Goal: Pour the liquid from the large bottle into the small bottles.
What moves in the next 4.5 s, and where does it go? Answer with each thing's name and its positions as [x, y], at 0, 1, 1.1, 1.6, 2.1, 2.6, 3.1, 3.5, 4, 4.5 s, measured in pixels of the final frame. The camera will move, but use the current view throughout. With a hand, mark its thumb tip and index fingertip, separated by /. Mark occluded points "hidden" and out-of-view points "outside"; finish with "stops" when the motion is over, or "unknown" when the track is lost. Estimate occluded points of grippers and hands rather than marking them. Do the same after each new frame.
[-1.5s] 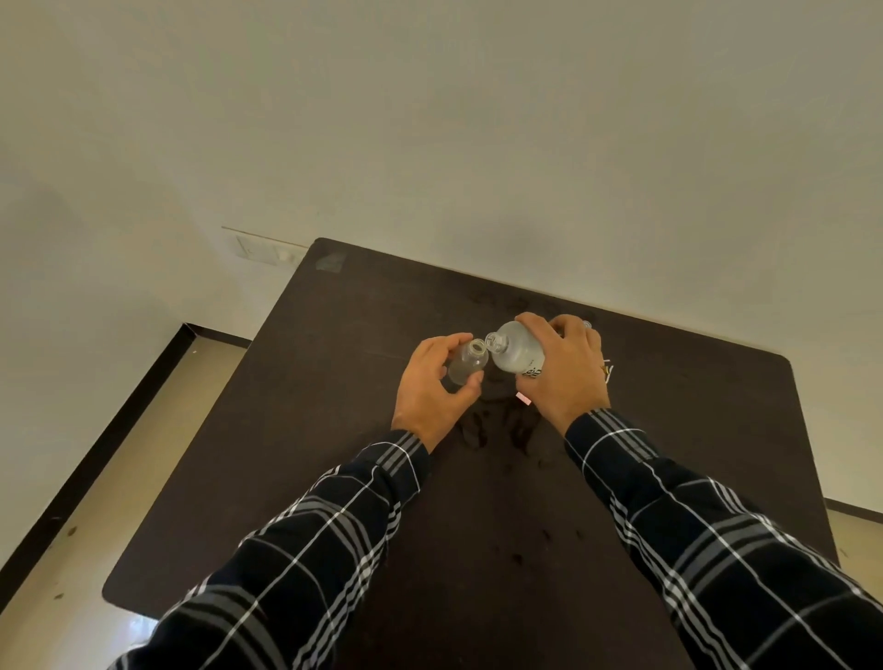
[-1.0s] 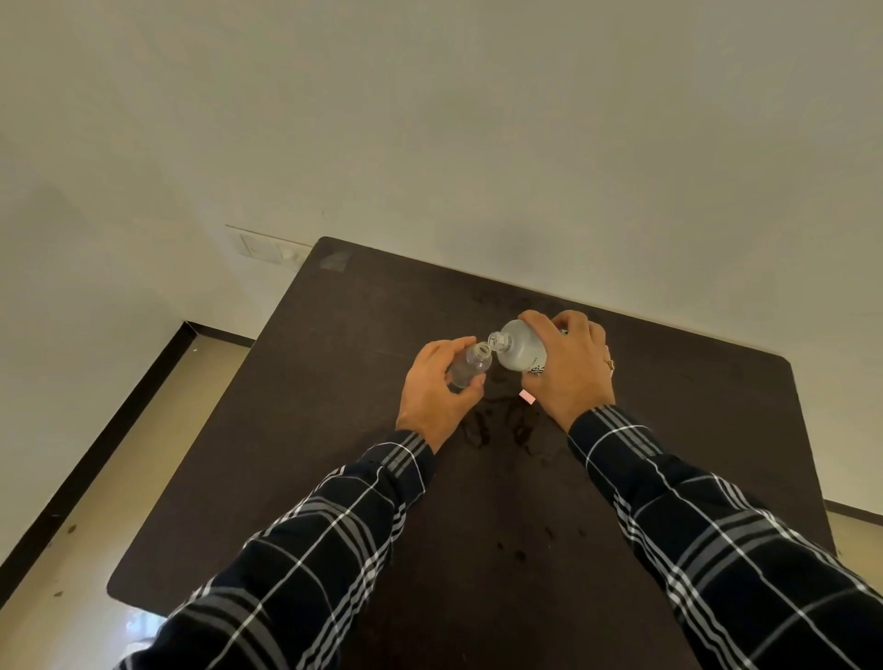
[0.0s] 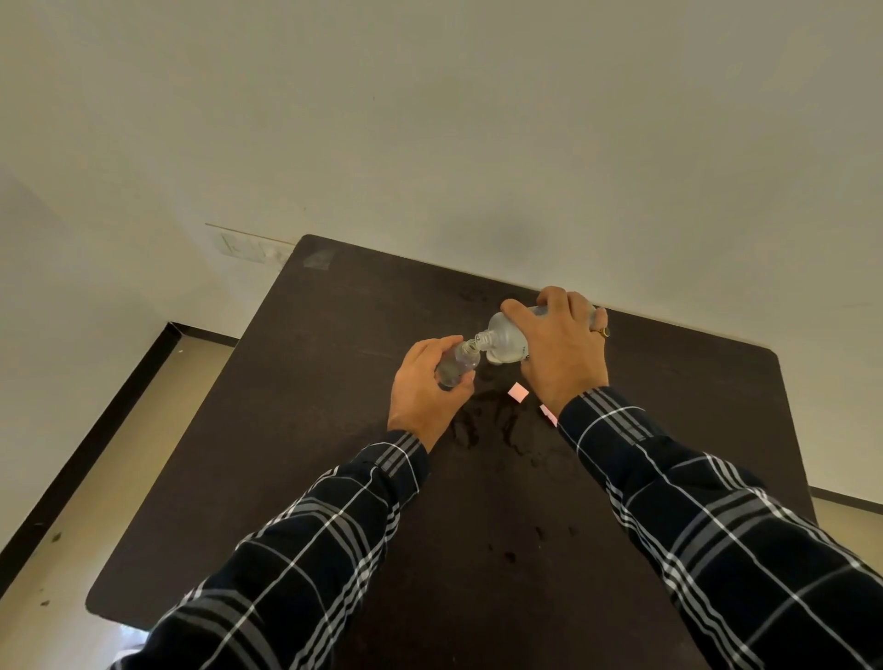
small wide clear bottle: [457, 365] [461, 368] [463, 368] stops
left hand: [471, 375]/[457, 339] [475, 378]/[461, 344] [476, 378]/[463, 345] [483, 381]/[468, 346] [487, 387]/[470, 352] [486, 385]/[469, 351] [483, 384]/[466, 350] stops

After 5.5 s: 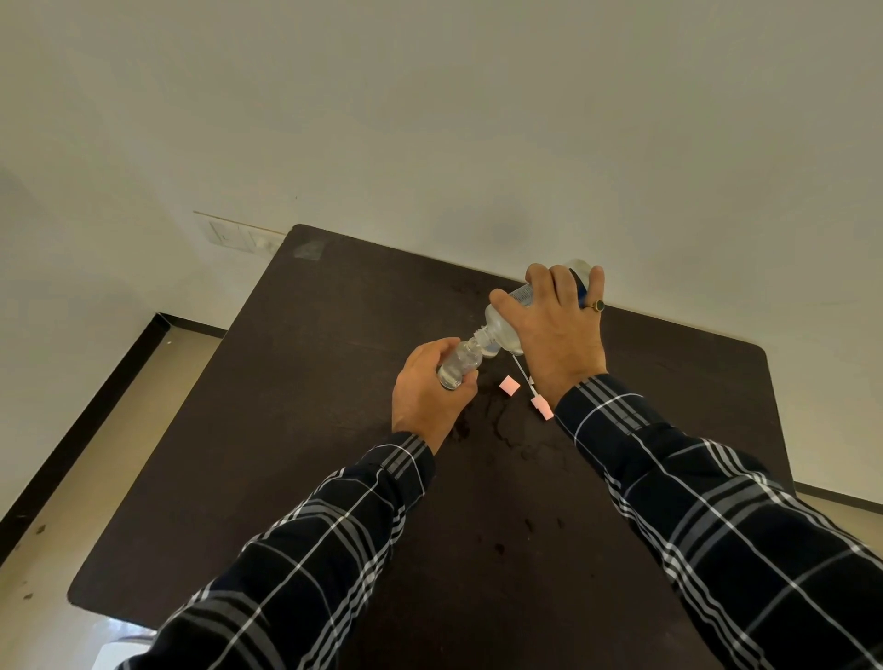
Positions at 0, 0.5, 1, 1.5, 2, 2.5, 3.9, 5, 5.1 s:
large clear bottle with blue label: [534, 304] [536, 302] [537, 301] [540, 297] [542, 293] [543, 288] [535, 282] [541, 285] [543, 284]
right hand: [523, 343]/[507, 295] [529, 345]/[508, 295] [536, 342]/[511, 293] [540, 346]/[512, 291] [544, 336]/[514, 287] [547, 332]/[515, 285] [543, 315]/[506, 280] stops

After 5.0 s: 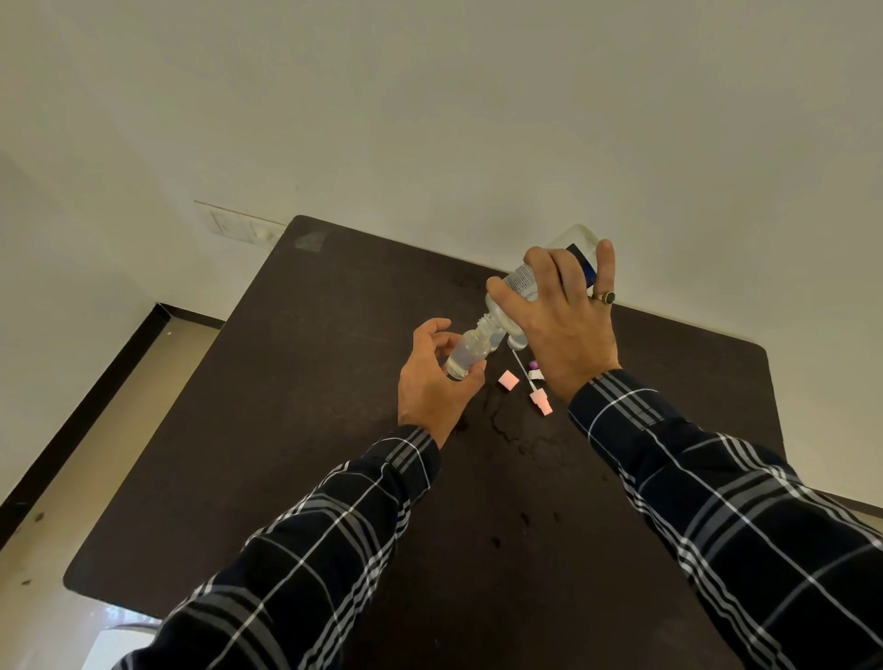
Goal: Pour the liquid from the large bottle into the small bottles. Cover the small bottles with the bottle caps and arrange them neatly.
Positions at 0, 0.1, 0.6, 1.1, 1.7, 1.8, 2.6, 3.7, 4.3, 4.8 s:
large clear bottle with blue label: [542, 279] [544, 279] [551, 280] [557, 338] [606, 374] [617, 375] [664, 378] [666, 378] stops
small wide clear bottle: [465, 355] [466, 355] [468, 354] [464, 348] [450, 353] [452, 352] [457, 339] stops
blue bottle cap: hidden hidden hidden hidden hidden hidden [590, 379] hidden [695, 360] [700, 354]
left hand: [482, 364]/[447, 323] [485, 363]/[448, 322] [486, 362]/[450, 321] [477, 363]/[449, 318] [458, 367]/[447, 334] [460, 365]/[449, 333] [458, 358]/[434, 315] [445, 415]/[454, 383] [557, 408]/[555, 390] [672, 390]/[665, 340]
right hand: [543, 314]/[511, 274] [544, 313]/[512, 273] [544, 316]/[514, 274] [528, 347]/[571, 306] [578, 380]/[626, 356] [588, 380]/[637, 358] [631, 383]/[680, 365] [585, 400]/[586, 372] [670, 375]/[689, 350] [695, 361]/[683, 339]

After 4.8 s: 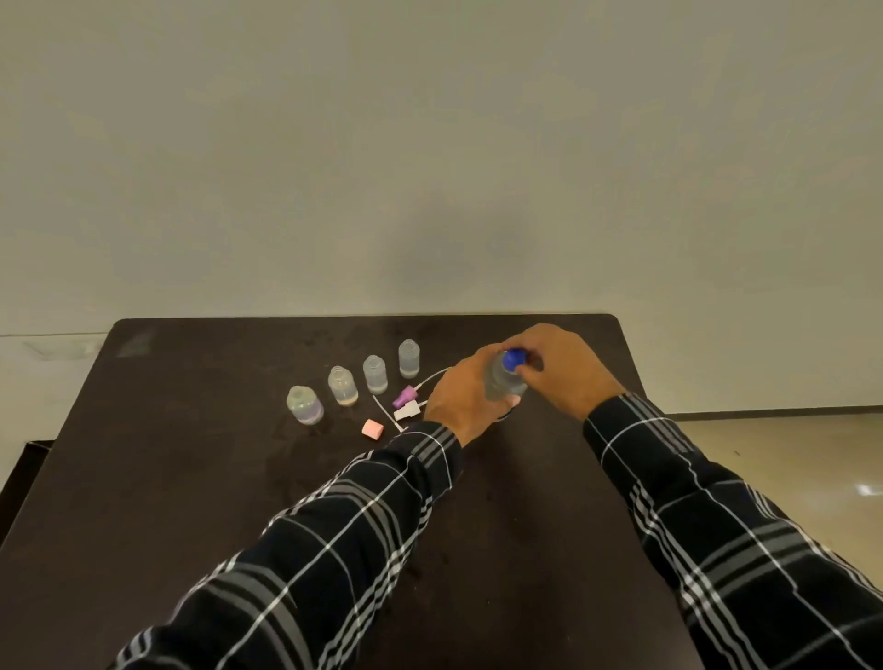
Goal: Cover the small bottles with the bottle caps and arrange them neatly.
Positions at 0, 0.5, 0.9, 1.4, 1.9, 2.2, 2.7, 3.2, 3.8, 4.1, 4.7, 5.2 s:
large clear bottle with blue label: [504, 380] [504, 381] [505, 383] [503, 383] [502, 379] [503, 380] [508, 361] [522, 311] [516, 318] stops
blue bottle cap: [515, 359] [517, 358] [517, 362] [519, 356] [516, 356] [516, 358] [519, 338] [531, 286] stops
left hand: [516, 394]/[500, 347] [517, 395]/[503, 353] [513, 397]/[490, 362] [513, 393]/[497, 367] [519, 396]/[503, 351] [512, 395]/[496, 363] [512, 370]/[493, 333] [531, 318]/[510, 286] [471, 366]/[460, 318] [408, 430]/[408, 402] [371, 435]/[356, 402] [372, 433]/[369, 410]
right hand: [516, 365]/[505, 346] [496, 350]/[532, 369] [516, 371]/[503, 350] [496, 347]/[526, 359] [508, 370]/[511, 354] [504, 365]/[520, 358] [501, 347]/[526, 337] [517, 313]/[541, 296] [517, 347]/[547, 336] [434, 394]/[420, 389] [390, 428]/[391, 412] [392, 446]/[412, 421]

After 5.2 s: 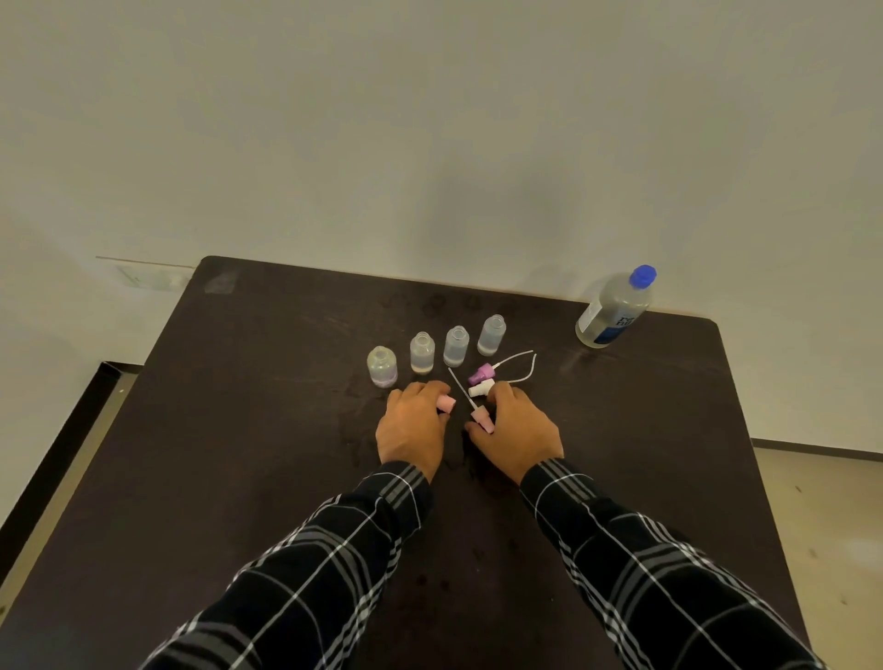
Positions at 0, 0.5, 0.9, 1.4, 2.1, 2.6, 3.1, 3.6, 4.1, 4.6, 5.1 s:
white spray cap with tube: [481, 388] [481, 388] [483, 389] [503, 374] [540, 285] [544, 283] [501, 313] stops
left hand: [446, 406]/[445, 382] [450, 410]/[441, 381] [453, 410]/[444, 381] [457, 399]/[441, 365] [507, 364]/[510, 331] [508, 362]/[508, 328] stops
right hand: [465, 423]/[487, 400] [471, 421]/[489, 407] [494, 396]/[481, 377] [509, 383]/[504, 362] [535, 292]/[540, 278] [540, 288]/[544, 275] [502, 319]/[502, 302] [499, 323]/[494, 303] [475, 309]/[502, 304] [499, 323]/[490, 307] [471, 298]/[514, 325]

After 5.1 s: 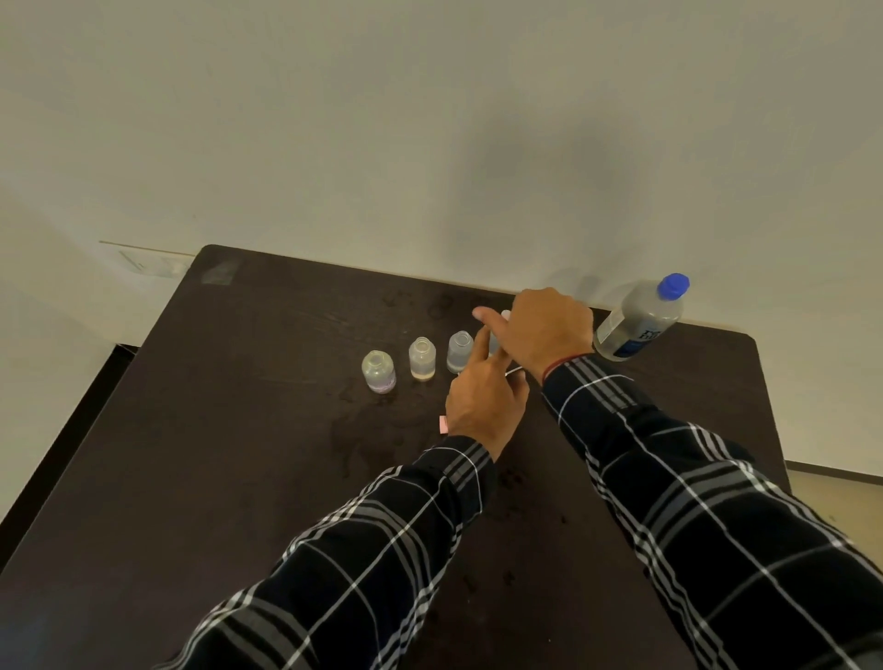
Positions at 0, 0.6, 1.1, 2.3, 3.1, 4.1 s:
white spray cap with tube: [505, 316] [505, 323] [508, 317] [506, 325] [550, 284] [552, 284]
small slim clear bottle: [495, 343] [498, 341] [496, 342] [499, 342] [538, 308] [541, 307]
purple spray cap with tube: [491, 385] [491, 385] [491, 385] [491, 385] [491, 385] [520, 354]
left hand: [521, 371]/[513, 335] [523, 371]/[520, 331] [524, 374]/[516, 335] [528, 376]/[518, 329] [485, 352]/[464, 321] [471, 362]/[445, 320]
right hand: [477, 302]/[523, 334] [496, 326]/[503, 314] [479, 299]/[528, 334] [500, 330]/[501, 315] [546, 296]/[555, 270] [514, 359]/[515, 341]

